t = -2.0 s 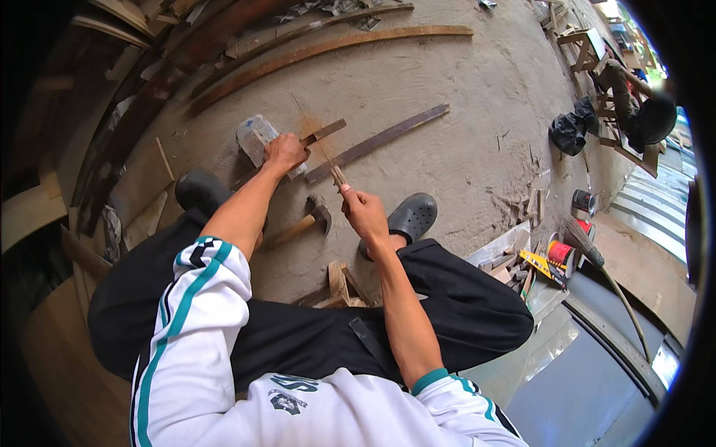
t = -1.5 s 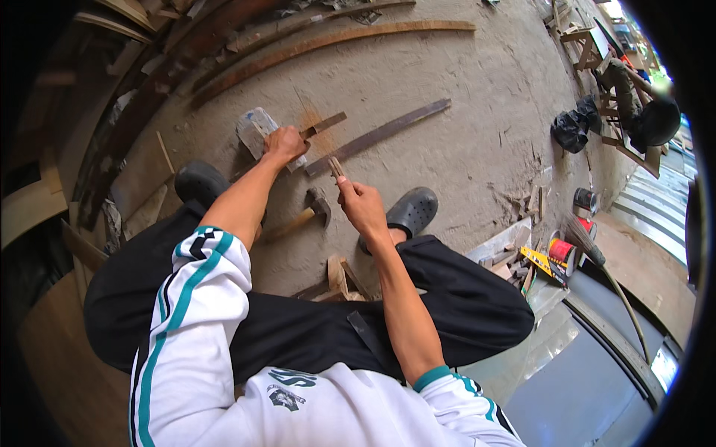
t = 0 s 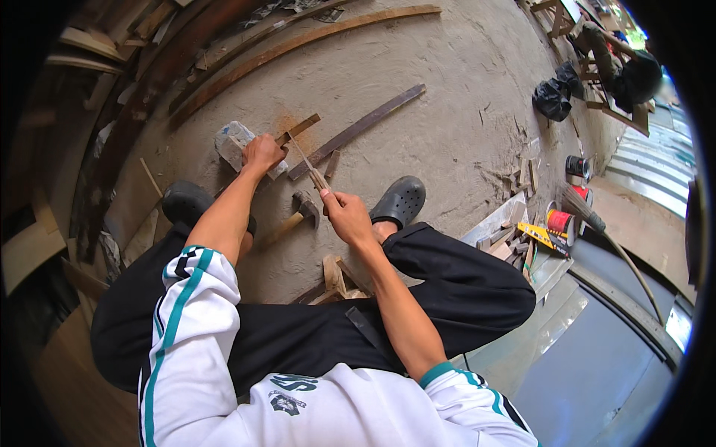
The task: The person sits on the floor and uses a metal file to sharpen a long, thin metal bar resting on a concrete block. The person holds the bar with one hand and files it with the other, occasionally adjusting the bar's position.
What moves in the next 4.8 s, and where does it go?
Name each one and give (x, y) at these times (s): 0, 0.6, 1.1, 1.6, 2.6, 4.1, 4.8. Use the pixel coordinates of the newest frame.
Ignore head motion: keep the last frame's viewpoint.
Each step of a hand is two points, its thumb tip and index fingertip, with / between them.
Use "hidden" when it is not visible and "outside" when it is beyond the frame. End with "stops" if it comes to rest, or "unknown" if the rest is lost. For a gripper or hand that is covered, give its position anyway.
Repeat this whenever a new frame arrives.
hand saw with wooden handle: (312, 171) (389, 193) (376, 188) (387, 181) (322, 190) (330, 161) (381, 188)
long brown wooden strip: (238, 182) (231, 185) (219, 183) (232, 177) (223, 193) (226, 182) (223, 183)
left hand: (281, 149)/(272, 147) (288, 146)/(277, 137) (281, 135)/(281, 136) (275, 108)/(271, 128) (282, 147)/(266, 148) (286, 147)/(271, 143) (286, 132)/(283, 138)
right hand: (324, 189)/(331, 211) (402, 223)/(405, 243) (386, 219)/(387, 242) (389, 214)/(389, 235) (340, 222)/(340, 242) (345, 180)/(347, 201) (394, 224)/(396, 241)

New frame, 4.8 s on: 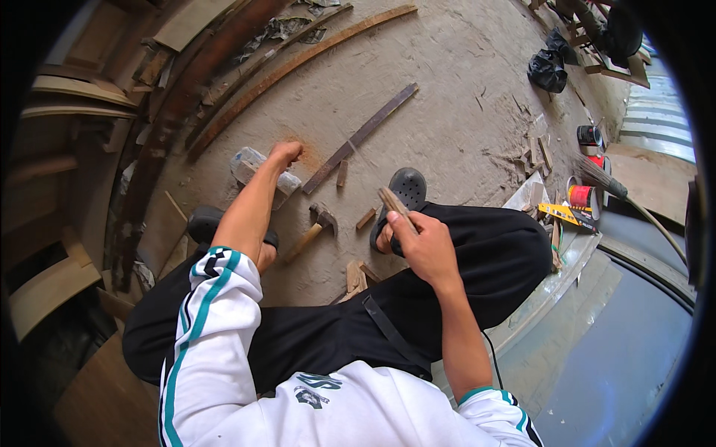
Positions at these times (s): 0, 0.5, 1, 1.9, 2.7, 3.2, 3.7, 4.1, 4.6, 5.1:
hand saw with wooden handle: (378, 183) (366, 178) (345, 179) (312, 176) (311, 173) (309, 174) (306, 160) (351, 168) (432, 184) (367, 126)
long brown wooden strip: (246, 203) (259, 196) (236, 200) (246, 207) (246, 207) (245, 208) (247, 206) (247, 200) (251, 197) (249, 202)
left hand: (299, 151)/(297, 156) (291, 144)/(295, 154) (280, 138)/(279, 150) (290, 166)/(279, 165) (291, 166)/(280, 165) (290, 167)/(279, 166) (292, 164)/(281, 162) (300, 151)/(289, 156) (300, 143)/(297, 144) (298, 152)/(292, 145)
right hand: (394, 215)/(401, 232) (375, 215)/(388, 229) (359, 217)/(374, 236) (333, 203)/(339, 224) (331, 202)/(336, 221) (327, 199)/(336, 218) (321, 181)/(323, 199) (366, 185)/(375, 204) (449, 200)/(465, 224) (372, 135)/(407, 156)

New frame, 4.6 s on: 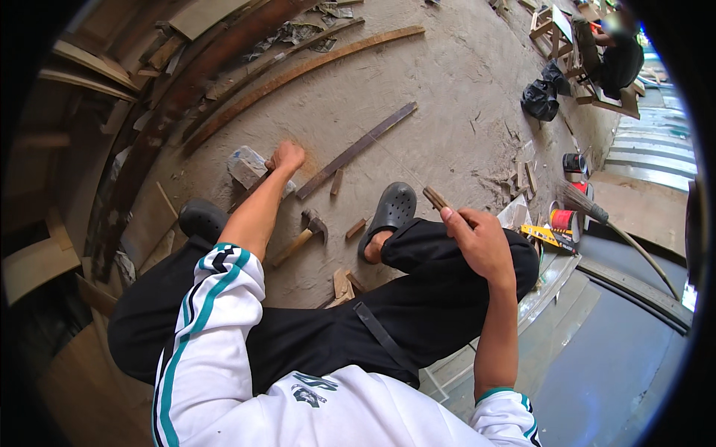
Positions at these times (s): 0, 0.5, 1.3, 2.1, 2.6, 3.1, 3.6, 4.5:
hand saw with wooden handle: (431, 196) (379, 131) (276, 152) (387, 140) (393, 129) (390, 149) (407, 164) (393, 165)
long brown wooden strip: (243, 197) (241, 202) (206, 236) (235, 205) (245, 205) (239, 213) (248, 200) (255, 202)
left hand: (297, 148)/(293, 149) (295, 157)/(289, 150) (215, 223)/(216, 228) (231, 198)/(234, 194) (256, 195)/(262, 208) (258, 205)/(247, 199) (286, 204)/(258, 170) (290, 217)/(262, 178)
right hand: (446, 211)/(458, 235) (382, 144)/(409, 168) (272, 165)/(318, 171) (379, 159)/(403, 169) (361, 162)/(382, 156) (360, 178)/(382, 169) (368, 203)/(384, 195) (358, 166)/(359, 158)

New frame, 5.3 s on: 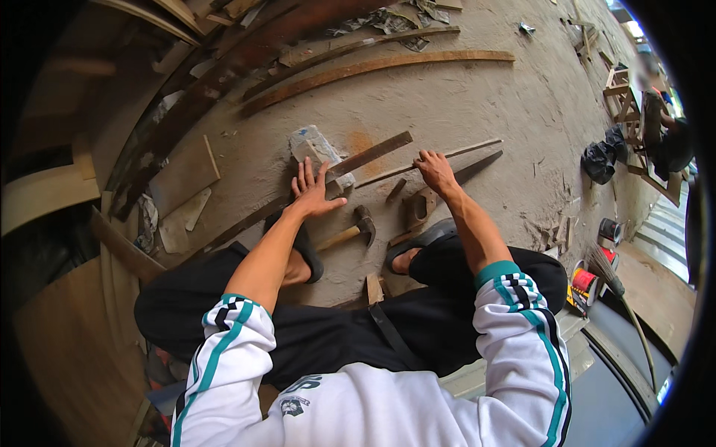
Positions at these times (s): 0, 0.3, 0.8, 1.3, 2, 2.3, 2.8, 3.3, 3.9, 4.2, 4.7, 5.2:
long brown wooden strip: (302, 191) (287, 192) (272, 204) (277, 196) (282, 193) (277, 189) (276, 186) (265, 184) (286, 182) (284, 188) (296, 181) (285, 211)
dark purplish flat bar: (431, 160) (459, 162) (451, 184) (420, 147) (410, 160) (406, 157) (421, 155) (423, 159) (453, 175) (461, 190) (471, 206) (434, 207)
left hand: (342, 206)/(321, 162) (309, 196)/(287, 174) (302, 195)/(291, 179) (321, 168)/(312, 153) (252, 206)/(255, 208) (278, 184)/(277, 189) (287, 174)/(286, 182) (251, 183)/(256, 187) (219, 201)/(237, 204) (283, 165)/(256, 158) (294, 193)/(296, 174) (320, 179)/(331, 177)
right hand: (420, 168)/(420, 170) (444, 161)/(442, 161) (453, 184)/(452, 174) (412, 154)/(413, 136) (406, 170)/(408, 151) (403, 166)/(403, 148) (410, 164)/(413, 147) (411, 167)/(413, 149) (436, 179)/(440, 165) (446, 191)/(448, 177) (450, 205)/(455, 187) (426, 206)/(417, 172)

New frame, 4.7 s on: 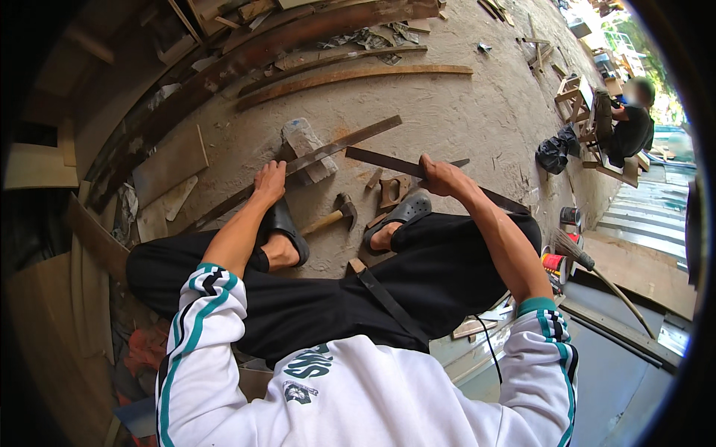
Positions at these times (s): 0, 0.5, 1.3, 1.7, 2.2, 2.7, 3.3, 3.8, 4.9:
long brown wooden strip: (282, 172) (285, 176) (285, 176) (285, 176) (312, 151) (311, 154) (308, 155) (307, 155) hidden
dark purplish flat bar: (443, 178) (417, 162) (417, 148) (393, 143) (398, 131) stops
left hand: (278, 185)/(281, 167) (317, 149)/(323, 155) (340, 164)/(344, 170) (329, 163)/(334, 168) (325, 161)/(311, 146) (330, 165)/(316, 156) stops
right hand: (424, 184)/(426, 169) (407, 174)/(398, 146) (435, 157)/(442, 135) (399, 148)/(404, 156) (392, 133)/(391, 138) stops

